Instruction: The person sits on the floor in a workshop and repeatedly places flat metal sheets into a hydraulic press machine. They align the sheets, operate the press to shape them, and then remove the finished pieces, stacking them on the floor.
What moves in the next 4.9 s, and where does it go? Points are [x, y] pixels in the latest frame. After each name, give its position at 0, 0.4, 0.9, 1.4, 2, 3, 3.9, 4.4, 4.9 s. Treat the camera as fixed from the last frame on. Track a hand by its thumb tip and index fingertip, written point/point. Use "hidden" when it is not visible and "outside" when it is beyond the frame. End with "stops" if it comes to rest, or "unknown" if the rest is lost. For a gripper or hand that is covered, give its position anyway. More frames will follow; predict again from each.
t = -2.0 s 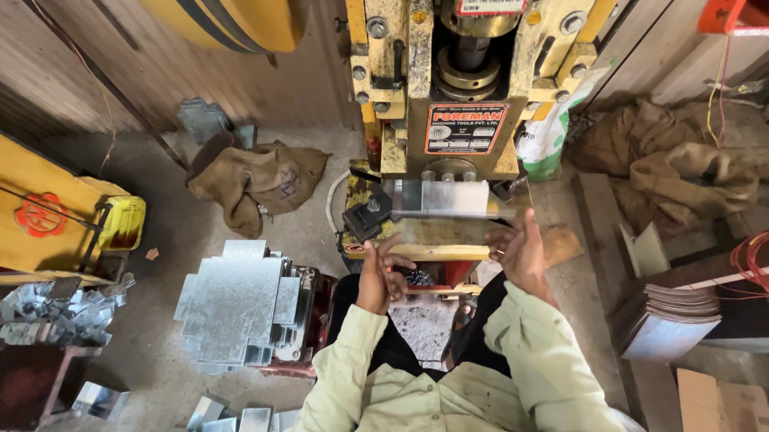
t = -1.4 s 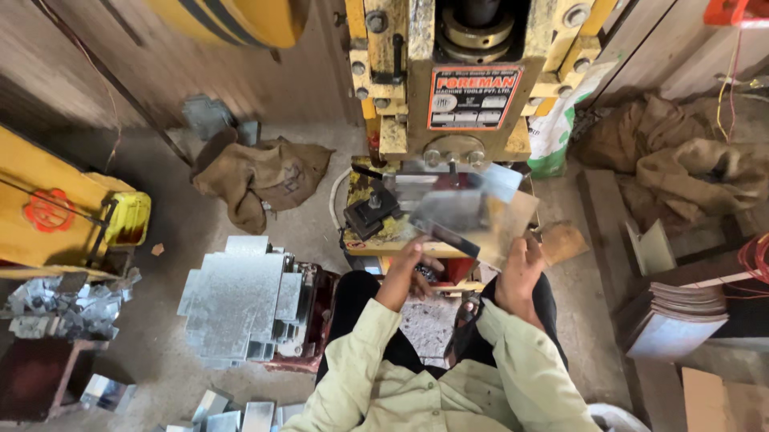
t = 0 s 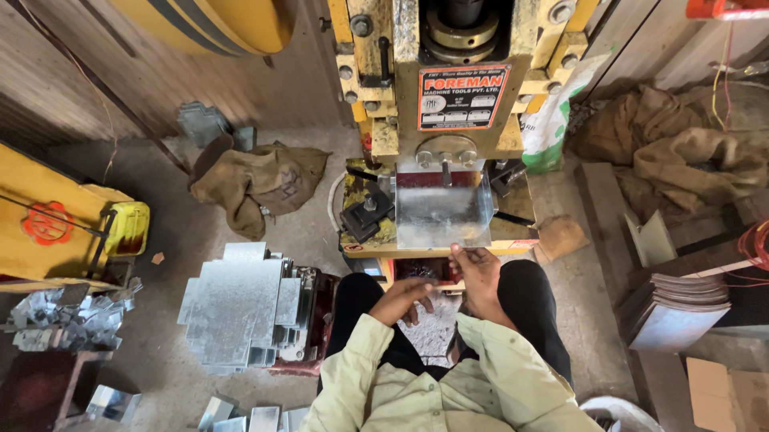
notched galvanized metal sheet: [442, 214] [452, 195] [473, 258] [443, 200] [446, 196] [393, 248] hidden hidden hidden
notched galvanized metal sheet: [234, 307] [234, 307] [234, 307] [234, 307] [234, 307] [234, 307] [236, 292] [307, 287] [457, 249]
left hand: [426, 283]/[435, 282] [447, 236]/[447, 242] [423, 252]/[437, 256] [412, 238]/[400, 213] [409, 225]/[386, 213] [407, 303]/[405, 291] [214, 283]/[174, 283] [286, 284]/[276, 290] [409, 260]/[407, 249]
right hand: [456, 247]/[456, 253] [473, 251]/[470, 257] [529, 241]/[496, 232] [468, 233]/[490, 197] [472, 223]/[494, 199] [436, 261]/[453, 241] [427, 315]/[418, 314] [439, 321]/[434, 304] [488, 276]/[507, 245]

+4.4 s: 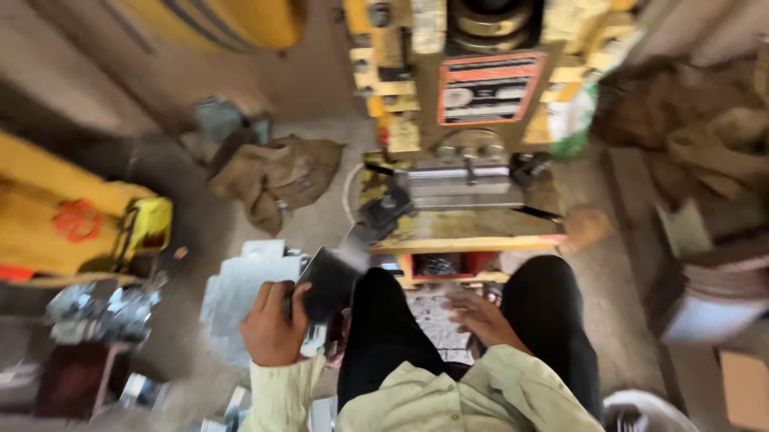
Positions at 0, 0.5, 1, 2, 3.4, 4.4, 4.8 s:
notched galvanized metal sheet: [322, 286] [472, 242] [465, 226] [497, 216] [460, 218] [463, 209] [462, 207]
left hand: [300, 282]/[290, 288] [424, 254]/[421, 242] [418, 247]/[423, 238] [417, 245]/[440, 234] [418, 247]/[418, 239] [415, 249]/[414, 231] [403, 242]/[416, 229]
right hand: [455, 315]/[450, 297] [506, 268]/[526, 236] [515, 242]/[516, 222] [526, 235]/[510, 231] [557, 269]/[554, 262] [540, 241]/[518, 231] [542, 239]/[514, 232]

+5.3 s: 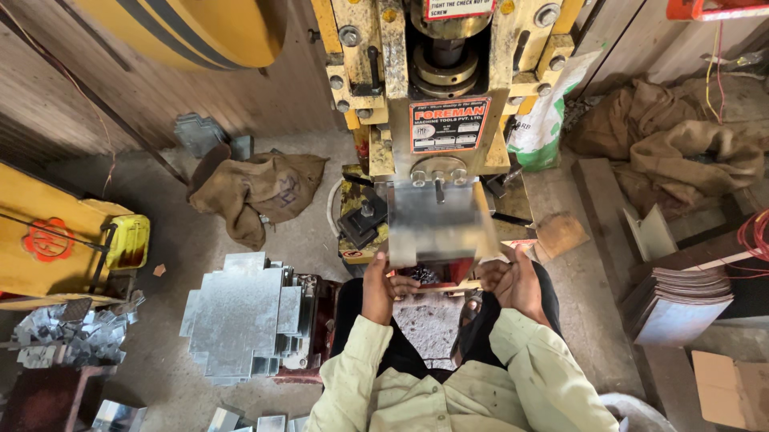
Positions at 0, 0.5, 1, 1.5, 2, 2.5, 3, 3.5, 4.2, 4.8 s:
notched galvanized metal sheet: [440, 223] [461, 218] [439, 216] [440, 211] [440, 203] [451, 255] [439, 204] [442, 204] [457, 197] [432, 252]
left hand: [376, 252]/[396, 244] [390, 253]/[409, 245] [404, 250]/[405, 236] [423, 280]/[432, 280] [439, 220]/[446, 239] [373, 247]/[414, 247] [407, 232]/[396, 210] [410, 232]/[384, 216] [420, 271]/[394, 218] [413, 327]/[404, 301]
right hand: [521, 246]/[491, 244] [505, 232]/[499, 228] [459, 252]/[449, 262] [460, 251]/[455, 258] [484, 258]/[460, 266] [503, 248]/[492, 236] [465, 229]/[484, 204] [468, 230]/[488, 211] [487, 229]/[499, 206] [470, 270]/[487, 259]

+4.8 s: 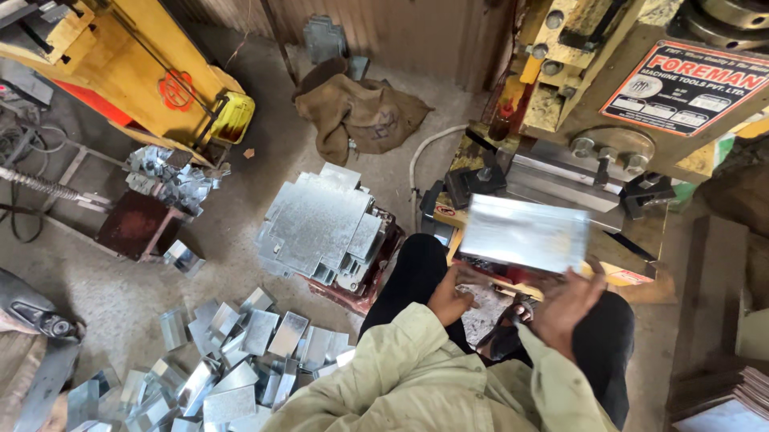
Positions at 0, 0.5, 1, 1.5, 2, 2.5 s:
notched galvanized metal sheet: [315, 222] [315, 222] [315, 202] [336, 247] [496, 254] [549, 237]
left hand: [472, 298]/[473, 271] [421, 241]/[419, 231] [279, 191]/[244, 179] [310, 235]/[295, 239] [443, 231]/[443, 238] [493, 253]/[491, 243]
right hand: [568, 270]/[589, 266] [371, 346]/[354, 335] [430, 287]/[413, 276] [459, 318]/[446, 311] [549, 322]/[524, 299] [583, 284]/[590, 267]

